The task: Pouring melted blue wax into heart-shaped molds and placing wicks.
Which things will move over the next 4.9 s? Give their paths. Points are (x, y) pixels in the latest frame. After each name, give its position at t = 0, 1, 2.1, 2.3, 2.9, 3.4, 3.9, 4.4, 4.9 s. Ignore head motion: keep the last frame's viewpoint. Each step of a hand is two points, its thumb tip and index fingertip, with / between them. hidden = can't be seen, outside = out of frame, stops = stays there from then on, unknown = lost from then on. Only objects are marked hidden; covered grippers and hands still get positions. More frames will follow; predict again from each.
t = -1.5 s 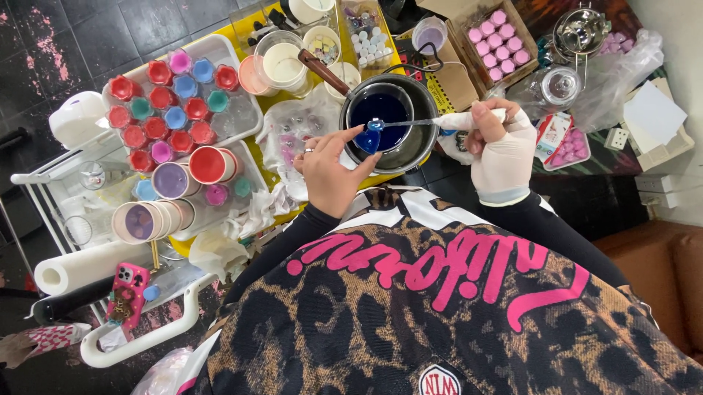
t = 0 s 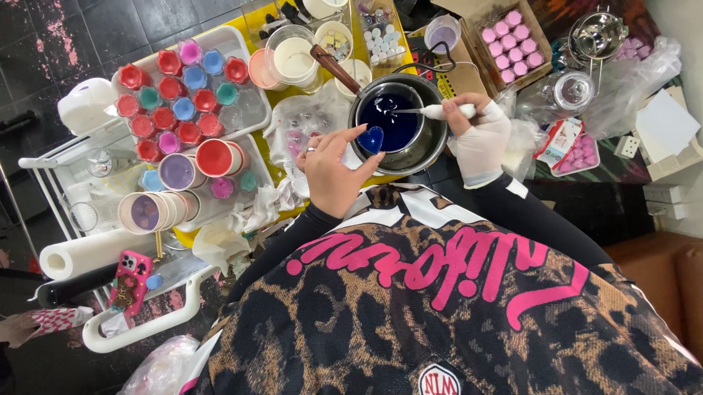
long metal spoon with white handle: (429, 111) (445, 124) (441, 133) (454, 110) (423, 115) (440, 111) (439, 134) (437, 145) (439, 113)
right hand: (449, 104)/(451, 101) (494, 112)/(500, 114) (485, 131)/(489, 131) (501, 106)/(505, 106) (455, 101)/(457, 102) (487, 99)/(488, 102) (481, 129)/(484, 128) (464, 154)/(478, 152) (466, 115)/(472, 111)

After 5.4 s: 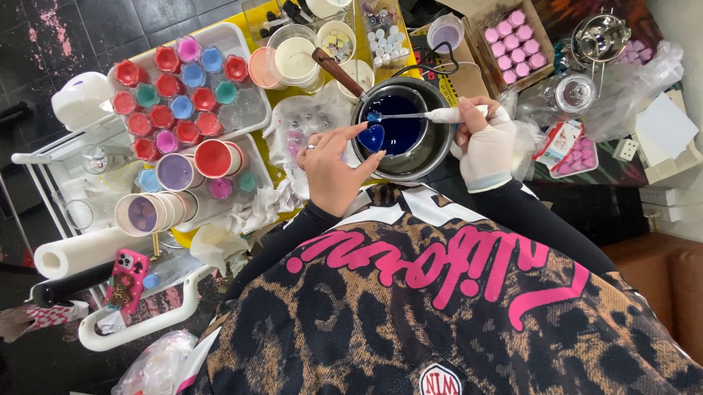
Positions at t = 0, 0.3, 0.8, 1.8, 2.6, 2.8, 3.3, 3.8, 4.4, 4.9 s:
heart-shaped mold with blue wax: (372, 137) (374, 138) (376, 140) (374, 138) (372, 138) (372, 138) (375, 140) (374, 139) (371, 154) (368, 159)
long metal spoon with white handle: (428, 114) (445, 108) (443, 135) (434, 116) (445, 112) (445, 125) (439, 147) (464, 117) (429, 114) (418, 102)
left hand: (379, 155)/(365, 128) (381, 155)/(364, 127) (384, 158)/(370, 130) (380, 156)/(366, 128) (380, 156)/(364, 129) (380, 156)/(365, 129) (381, 158)/(368, 130) (378, 159)/(367, 128) (369, 176)/(366, 130) (364, 183)/(363, 145)
right hand: (467, 101)/(470, 104) (492, 96)/(494, 100) (483, 131)/(487, 129) (457, 116)/(459, 113) (494, 100)/(493, 102) (493, 114)/(497, 115) (471, 150)/(480, 155) (508, 113)/(514, 112) (449, 105)/(454, 97) (448, 94)/(449, 79)

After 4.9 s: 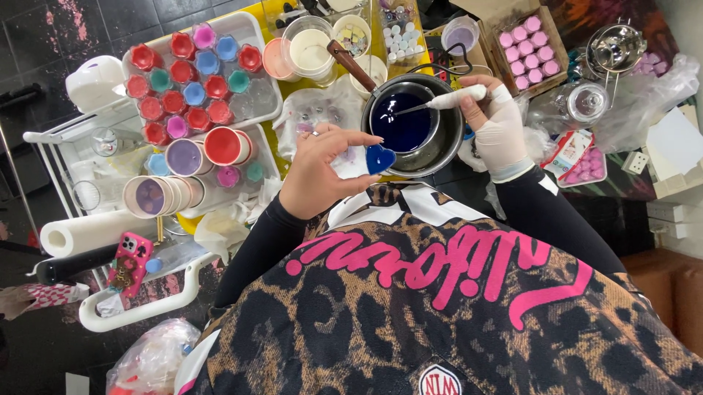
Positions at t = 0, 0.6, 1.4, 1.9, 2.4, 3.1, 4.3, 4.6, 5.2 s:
heart-shaped mold with blue wax: (379, 159) (379, 161) (382, 154) (391, 151) (394, 155) (399, 155) (400, 149) (399, 151) (392, 146)
left hand: (373, 183)/(375, 144) (372, 183)/(377, 146) (375, 174)/(377, 142) (386, 172)/(387, 137) (387, 174)/(389, 140) (392, 175)/(393, 141) (394, 170)/(394, 137) (393, 171)/(394, 138) (388, 166)/(385, 131)
right hand: (462, 97)/(463, 81) (453, 92)/(453, 63) (517, 84)/(528, 81) (427, 155)/(418, 129) (430, 151)/(421, 131) (437, 146)/(427, 132) (435, 139)/(432, 127) (432, 140)/(429, 127) (455, 156)/(448, 129)

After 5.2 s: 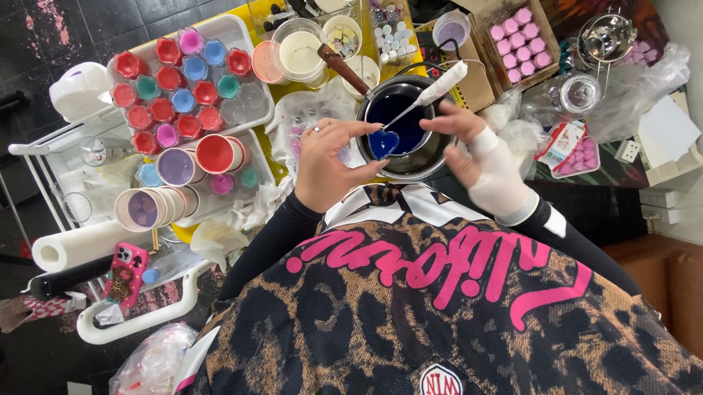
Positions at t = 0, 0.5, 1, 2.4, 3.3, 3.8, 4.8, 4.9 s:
heart-shaped mold with blue wax: (383, 144) (381, 142) (382, 143) (385, 148) (374, 147) (370, 139) (371, 132) (374, 131)
long metal spoon with white handle: (422, 99) (422, 99) (422, 99) (422, 99) (419, 99) (427, 100) (456, 95) (463, 95)
left hand: (380, 164)/(375, 129) (379, 164)/(372, 129) (380, 165)/(373, 130) (382, 167)/(377, 135) (375, 165)/(366, 132) (371, 157)/(359, 126) (373, 150)/(361, 122) (376, 150)/(365, 121)
right hand: (446, 152)/(438, 126) (420, 184)/(421, 141) (422, 171)/(426, 127) (467, 120)/(465, 108) (446, 89)/(446, 76) (455, 89)/(456, 82) (505, 74)/(503, 75) (515, 74)/(514, 75)

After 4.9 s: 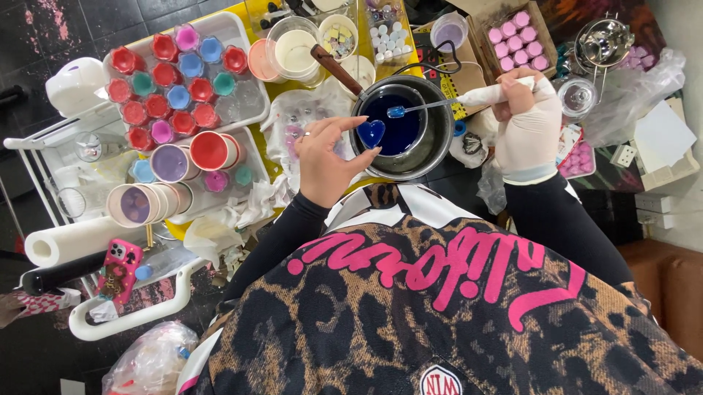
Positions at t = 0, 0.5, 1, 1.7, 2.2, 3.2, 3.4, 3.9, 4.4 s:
long metal spoon with white handle: (460, 99) (458, 112) (452, 124) (438, 112) (434, 107) (455, 119) (455, 125) (479, 106) (440, 111)
left hand: (374, 152)/(363, 122) (386, 151)/(375, 120) (385, 151)/(375, 121) (382, 153)/(370, 123) (379, 154)/(368, 124) (387, 150)/(375, 120) (388, 152)/(377, 122) stops
right hand: (511, 79)/(510, 81) (508, 95)/(510, 91) (494, 124)/(500, 124) (467, 104)/(470, 98) (475, 91)/(473, 91) (503, 109)/(506, 106) (496, 124)/(502, 119) (530, 103)/(536, 96) (472, 98)/(471, 95)

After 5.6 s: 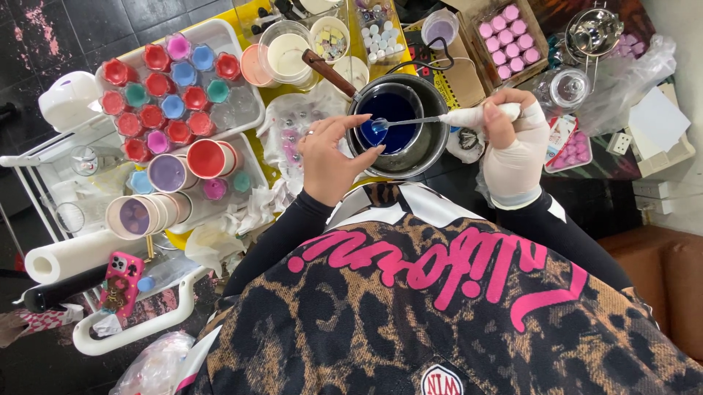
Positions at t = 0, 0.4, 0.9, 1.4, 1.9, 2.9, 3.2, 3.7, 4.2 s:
long metal spoon with white handle: (445, 117) (441, 132) (430, 108) (426, 108) (445, 105) (455, 106) (427, 105) (431, 98) (445, 108)
left hand: (378, 151)/(367, 120) (378, 151)/(366, 121) (375, 154)/(362, 125) stops
right hand: (492, 107)/(495, 103) (476, 138)/(486, 132) (458, 104)/(460, 97) (467, 92)/(466, 92) (496, 89)/(496, 89) (504, 96)/(506, 91) (455, 96)/(456, 91) (473, 83)/(473, 81) (496, 94)/(495, 90)

